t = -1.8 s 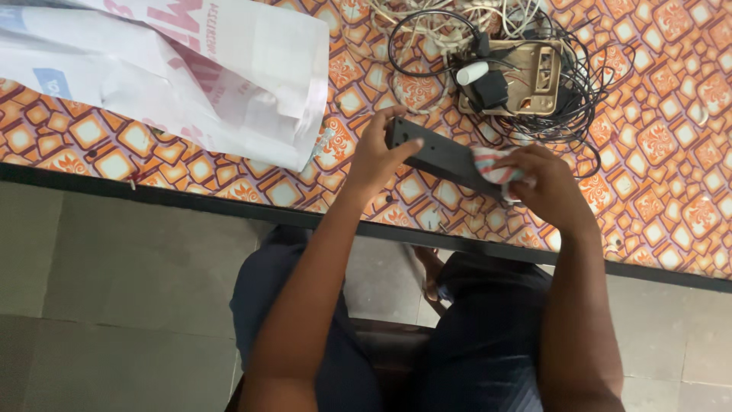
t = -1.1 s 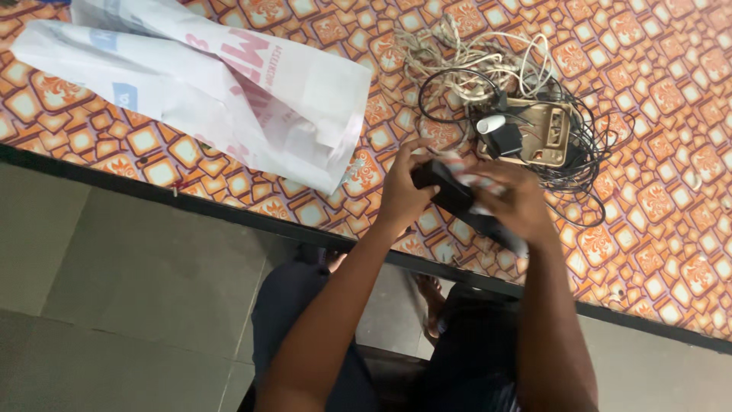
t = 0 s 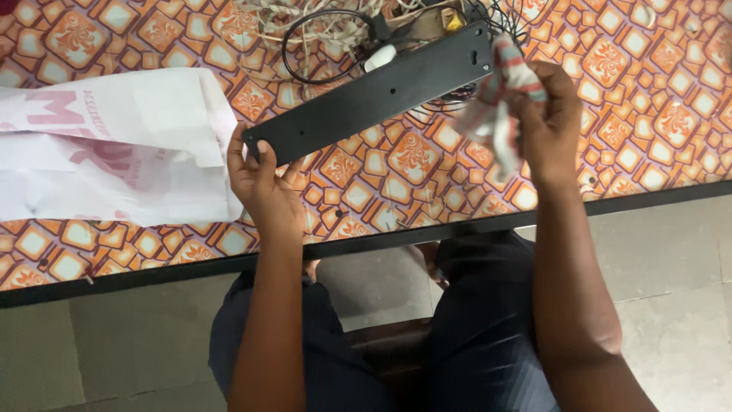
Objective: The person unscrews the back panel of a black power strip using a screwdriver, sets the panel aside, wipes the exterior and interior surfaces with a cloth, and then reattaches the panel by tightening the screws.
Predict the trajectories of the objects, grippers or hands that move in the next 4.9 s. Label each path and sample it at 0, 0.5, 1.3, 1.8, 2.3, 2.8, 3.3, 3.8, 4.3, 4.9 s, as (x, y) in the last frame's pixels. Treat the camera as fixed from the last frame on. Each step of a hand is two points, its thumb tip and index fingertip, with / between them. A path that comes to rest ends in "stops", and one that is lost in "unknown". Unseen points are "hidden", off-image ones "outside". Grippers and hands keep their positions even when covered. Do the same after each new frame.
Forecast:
black power strip: (372, 97) (347, 95) (329, 102) (379, 152) (382, 167) (375, 173) (376, 168) (376, 168) (378, 169) (376, 151)
striped cloth: (503, 101) (527, 148) (517, 153) stops
small blue screwdriver: hidden hidden hidden hidden hidden (271, 177) (271, 177) (271, 177) (271, 177) (290, 189)
left hand: (265, 142)/(243, 125) (247, 139)/(218, 121) (242, 140)/(222, 126) (279, 158)/(273, 139) (300, 169)/(294, 156) (343, 176)/(338, 157) (357, 174)/(357, 168) (335, 164)/(336, 152) (248, 144)/(252, 140) (280, 193)/(279, 190)
right hand: (513, 103)/(514, 80) (442, 137)/(444, 127) (319, 169)/(312, 166) (440, 176)/(437, 170) (459, 201)/(444, 206) (397, 176)/(392, 167) (373, 174)/(372, 164) (432, 175)/(431, 175) (385, 190)/(374, 144) (389, 172)/(381, 131)

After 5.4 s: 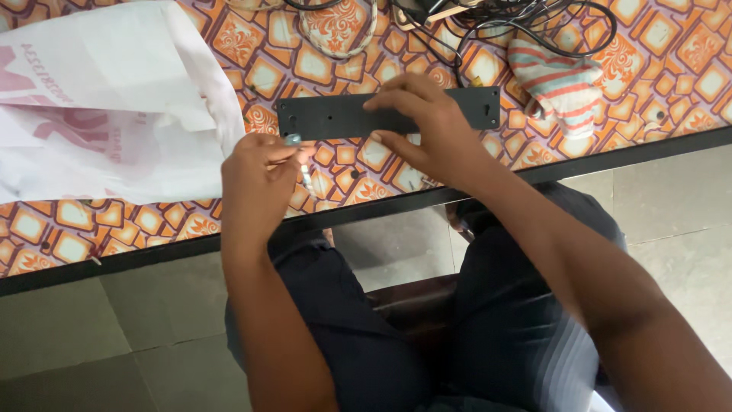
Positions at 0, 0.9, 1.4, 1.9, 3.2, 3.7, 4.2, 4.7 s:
small blue screwdriver: (300, 158) (323, 106) (319, 114) (372, 113) (412, 84) (410, 89) stops
left hand: (305, 157)/(299, 149) (336, 125)/(338, 97) (332, 136)/(334, 105) (389, 123)/(362, 70) (388, 142)/(378, 109) stops
right hand: (375, 141)/(370, 107) (423, 91)/(421, 84) (420, 113)/(415, 108) (411, 113)/(409, 88) (416, 96)/(416, 77) (417, 98)/(416, 85) stops

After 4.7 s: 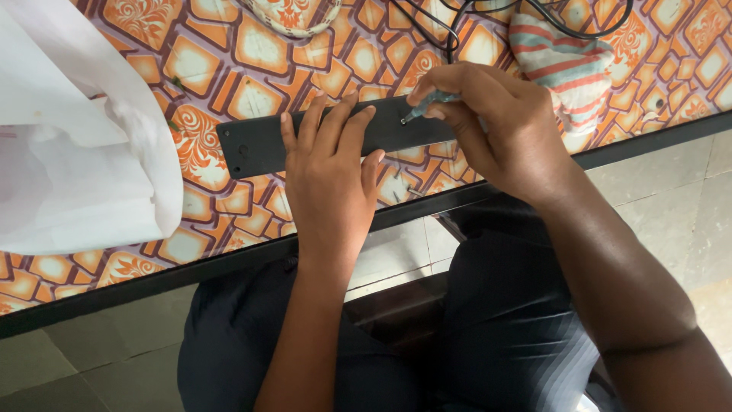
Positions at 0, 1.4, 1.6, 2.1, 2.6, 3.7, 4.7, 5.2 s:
black power strip: (368, 127) (371, 127) (372, 128) (373, 127) (375, 129) (391, 135) (386, 133) (394, 133)
small blue screwdriver: (427, 104) (425, 103) (423, 105) (422, 106) (419, 120) (424, 116) (429, 107) (428, 113)
left hand: (382, 153)/(366, 112) (382, 152)/(365, 113) (381, 152)/(364, 113) (383, 153)/(366, 113) (383, 152)/(370, 110) (414, 119)/(408, 99) (411, 114)/(408, 80) (414, 109)/(422, 76)
right hand: (431, 102)/(428, 86) (426, 102)/(426, 84) (424, 106)/(424, 85) (422, 109)/(424, 88) (429, 127)/(418, 107) (434, 150)/(424, 116) (440, 130)/(428, 99) (430, 141)/(418, 134)

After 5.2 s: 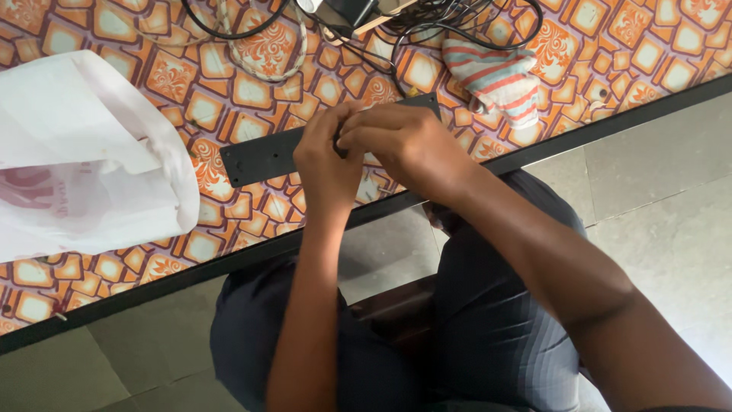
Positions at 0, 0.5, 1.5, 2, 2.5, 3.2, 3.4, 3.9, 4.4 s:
black power strip: (329, 141) (329, 141) (327, 144) (313, 146) (309, 140) (310, 141) (309, 145) (312, 141) (317, 145)
small blue screwdriver: (360, 127) (359, 131) (350, 130) (356, 127) (356, 122) (355, 116) (354, 114) (353, 110) (349, 125)
left hand: (357, 127)/(354, 102) (363, 131)/(348, 103) (354, 139)/(343, 112) (361, 139)/(350, 117) (352, 133)/(349, 123) (358, 122)/(343, 103) (355, 130)/(345, 85) (354, 118)/(346, 108) (348, 128)/(346, 105)
right hand: (362, 146)/(347, 140) (360, 148)/(341, 122) (361, 148)/(346, 115) (358, 138)/(345, 118) (356, 136)/(344, 118) (339, 130)/(332, 113) (348, 135)/(326, 126) (345, 129)/(348, 101) (364, 127)/(328, 110)

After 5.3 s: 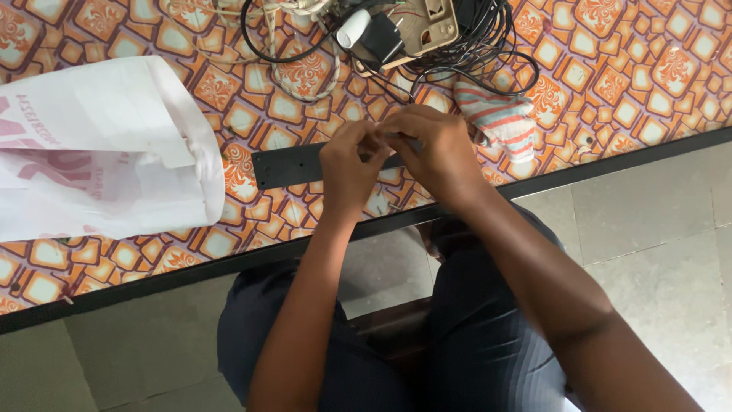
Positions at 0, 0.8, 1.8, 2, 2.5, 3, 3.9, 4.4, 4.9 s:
left hand: (392, 149)/(381, 129) (388, 145)/(380, 134) (380, 147)/(378, 130) (384, 145)/(375, 139) (383, 152)/(373, 100) (385, 146)/(377, 131) (386, 153)/(378, 141) (370, 145)/(379, 121) (382, 144)/(383, 131)
right hand: (388, 140)/(384, 127) (378, 153)/(386, 126) (381, 156)/(370, 126) (379, 149)/(381, 125) (390, 153)/(374, 143) (383, 150)/(388, 126) (388, 153)/(376, 132) (399, 148)/(371, 130) (401, 149)/(373, 124)

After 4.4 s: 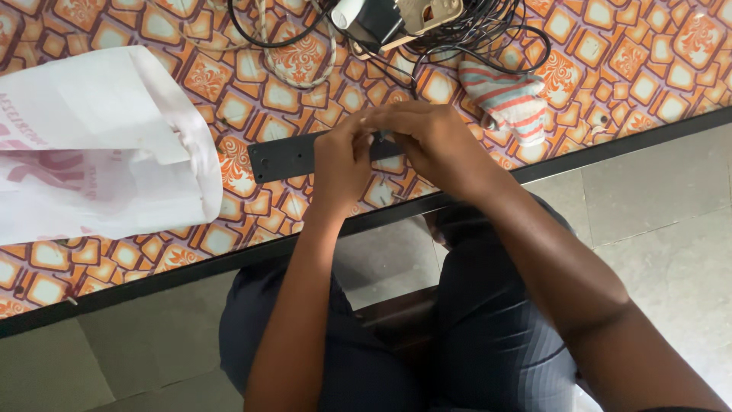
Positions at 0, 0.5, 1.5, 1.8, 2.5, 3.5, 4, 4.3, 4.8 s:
small blue screwdriver: (377, 136) (380, 131) (385, 122) (390, 131) (383, 137) (383, 134) (383, 141) (384, 133) (390, 132)
left hand: (366, 134)/(374, 108) (378, 133)/(379, 120) (385, 135)/(370, 131) (387, 146)/(380, 109) (383, 139)/(376, 124) (376, 140)/(374, 124) (384, 142)/(376, 130) (378, 141)/(375, 130) (387, 146)/(377, 129)
right hand: (395, 137)/(365, 119) (397, 139)/(367, 113) (381, 134)/(387, 113) (399, 133)/(381, 115) (383, 149)/(371, 120) (398, 136)/(377, 122) (377, 147)/(401, 141) (384, 149)/(386, 124) (374, 143)/(391, 127)

